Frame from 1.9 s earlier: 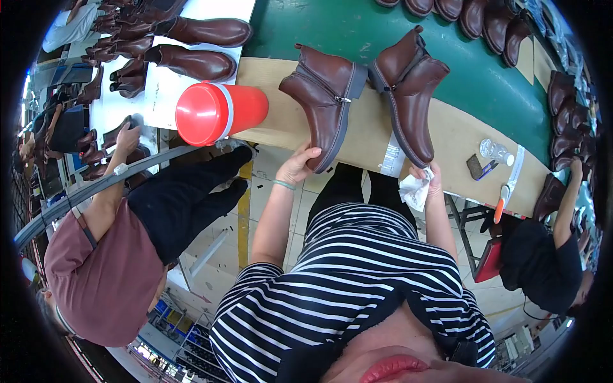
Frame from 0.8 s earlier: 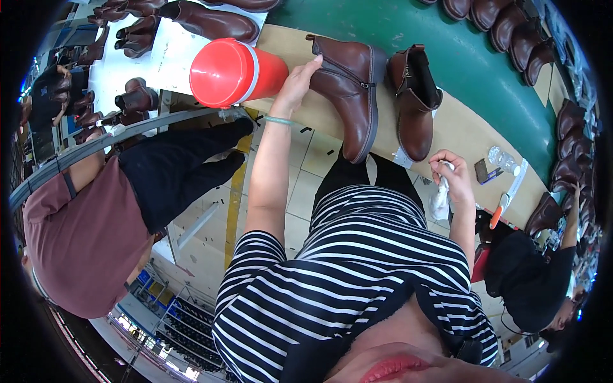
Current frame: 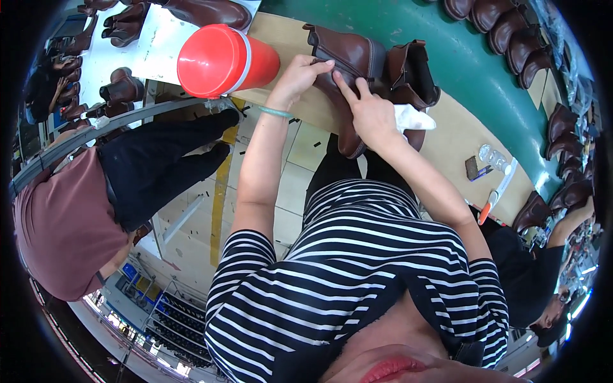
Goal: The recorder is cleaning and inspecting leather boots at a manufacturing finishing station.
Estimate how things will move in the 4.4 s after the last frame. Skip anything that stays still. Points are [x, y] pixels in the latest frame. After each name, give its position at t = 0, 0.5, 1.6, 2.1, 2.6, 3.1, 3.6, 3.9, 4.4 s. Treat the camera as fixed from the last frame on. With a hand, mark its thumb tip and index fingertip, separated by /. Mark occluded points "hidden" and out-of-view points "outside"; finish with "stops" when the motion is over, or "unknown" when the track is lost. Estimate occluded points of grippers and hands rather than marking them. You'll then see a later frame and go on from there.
brown leather ankle boot: [347, 72] [342, 78] [329, 80] [381, 99] [381, 98] [400, 94] stops
brown leather ankle boot: [412, 84] [412, 84] [411, 84] [449, 125] [447, 123] [459, 139] stops
white cleaning cloth: [412, 119] [423, 128] [417, 178] [427, 200] [431, 205] [453, 184] [488, 158] [492, 176] [497, 196]
left hand: [332, 63]/[333, 70] [326, 61]/[329, 69] [346, 127]/[334, 111] [340, 152]/[350, 114] [341, 152]/[346, 110] [379, 99]/[367, 56] [486, 165]/[500, 143] [502, 163]/[500, 163] [511, 189]/[507, 189]
right hand: [362, 106]/[340, 78] [368, 110]/[348, 77] [409, 144]/[415, 125] [426, 174]/[447, 165] [428, 175]/[449, 164] [476, 180]/[473, 167] [498, 157]/[502, 149] [505, 181]/[510, 169] [506, 198]/[507, 190]

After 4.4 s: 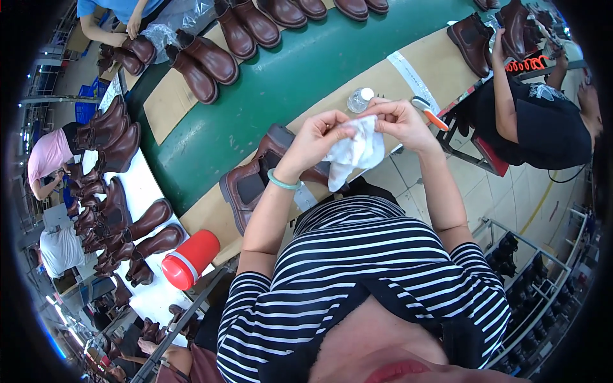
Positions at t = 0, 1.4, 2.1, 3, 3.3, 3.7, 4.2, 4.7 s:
brown leather ankle boot: [245, 190] [245, 190] [245, 190] [218, 223] [245, 222] [241, 217] [252, 211] [250, 207]
white cleaning cloth: [354, 148] [389, 122] [413, 115] [204, 201] [232, 203] [245, 204] [256, 199] [259, 205]
small clear plastic bottle: [360, 100] [355, 61] [362, 99] hidden hidden hidden hidden hidden
left hand: [351, 127]/[354, 130] [375, 83]/[381, 75] [247, 151]/[229, 139] [217, 242]/[217, 235] [258, 227]/[243, 228] [229, 225]/[225, 224] [246, 213]/[255, 211] [245, 210]/[253, 207]
right hand: [370, 130]/[361, 125] [389, 96]/[381, 102] [401, 91]/[397, 91] [188, 216]/[193, 216] [225, 224]/[226, 220] [243, 221]/[245, 218] [258, 216]/[256, 214] [259, 216]/[255, 213]

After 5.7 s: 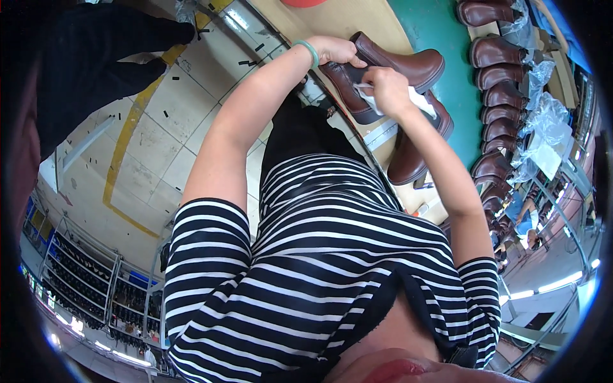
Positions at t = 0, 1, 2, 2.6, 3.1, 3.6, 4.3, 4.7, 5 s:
white cleaning cloth: [395, 98] [397, 104] [389, 85] [396, 86] [393, 87] [387, 90] [392, 88] [385, 87] [383, 84]
left hand: [367, 67]/[359, 72] [392, 120]/[396, 113] [360, 66]/[355, 71] [360, 66]/[356, 70] [358, 66]/[357, 70] [366, 75]/[365, 77] [368, 73]/[369, 74] [362, 69]/[366, 69] [365, 68]/[365, 69]
right hand: [366, 90]/[367, 85] [399, 78]/[393, 71] [368, 85]/[370, 82] [368, 86]/[368, 81] [371, 87]/[373, 82] [373, 93]/[374, 84] [372, 90]/[372, 85] [371, 87]/[371, 81] [369, 86]/[370, 80]

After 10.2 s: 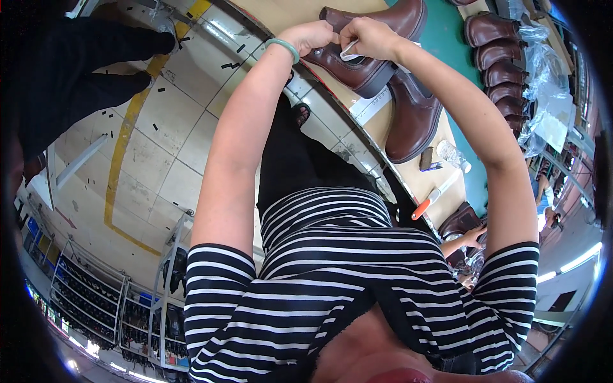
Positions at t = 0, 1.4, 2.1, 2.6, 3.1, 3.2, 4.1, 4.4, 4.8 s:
brown leather ankle boot: [364, 48] [308, 3] [345, 7] stops
brown leather ankle boot: [414, 115] [383, 51] [386, 59] [397, 40] [396, 28] stops
white cleaning cloth: [362, 55] [408, 118] [411, 133] [398, 131] [476, 218] [476, 209] [475, 224] [490, 230] [448, 172]
brown leather ankle boot: hidden hidden [501, 112] [501, 112] [501, 112] [501, 112] [528, 133] [504, 122] [424, 129]
brown leather ankle boot: hidden hidden [503, 129] [503, 129] [503, 129] [503, 129] [531, 151] [510, 153] [460, 149]
left hand: [341, 42]/[345, 44] outside [375, 46]/[386, 17] [409, 29]/[423, 21] [516, 117]/[516, 113] [517, 134]/[517, 131] [544, 134]/[545, 128] [516, 127]/[516, 122] [464, 123]/[477, 103]
right hand: [350, 53]/[348, 49] [423, 91]/[401, 72] [426, 108]/[409, 84] [411, 109]/[406, 88] [484, 211]/[483, 206] [484, 204]/[484, 199] [485, 221]/[480, 216] [500, 223]/[496, 216] [461, 152]/[461, 146]

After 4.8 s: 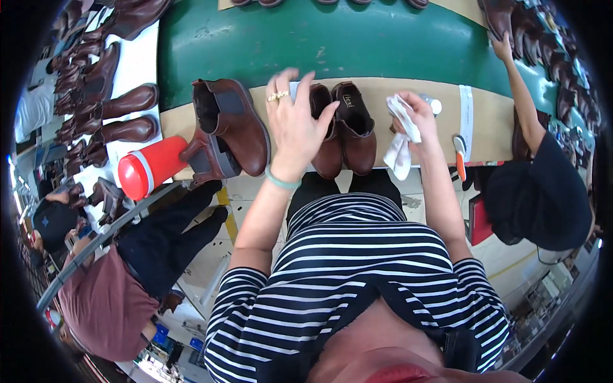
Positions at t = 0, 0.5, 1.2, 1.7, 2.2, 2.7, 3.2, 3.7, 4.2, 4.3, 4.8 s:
white cleaning cloth: [401, 136] [379, 119] [371, 104] [354, 113] [413, 122] [363, 119] [341, 138] [339, 136] [410, 97] [398, 102] [382, 114]
brown leather ankle boot: [327, 139] [327, 139] [320, 134] [323, 137] [323, 141] [316, 137] [316, 141] [316, 140] [301, 114] stops
left hand: [333, 104]/[315, 80] [348, 89]/[345, 87] [317, 92]/[318, 87] [317, 95]/[318, 91] [314, 81]/[300, 77] [297, 128]/[267, 103] [299, 139]/[267, 114] [298, 137]/[266, 114] [326, 96]/[323, 76] [342, 91]/[337, 78] [341, 113]/[316, 97]
right hand: [394, 104]/[390, 98] [356, 80]/[361, 79] [336, 77]/[345, 72] [324, 85]/[333, 78] [398, 91]/[392, 87] [319, 101]/[319, 98] [299, 123]/[304, 121] [298, 122]/[304, 121] [396, 62]/[384, 69] [383, 69]/[374, 78] [350, 96]/[348, 98]

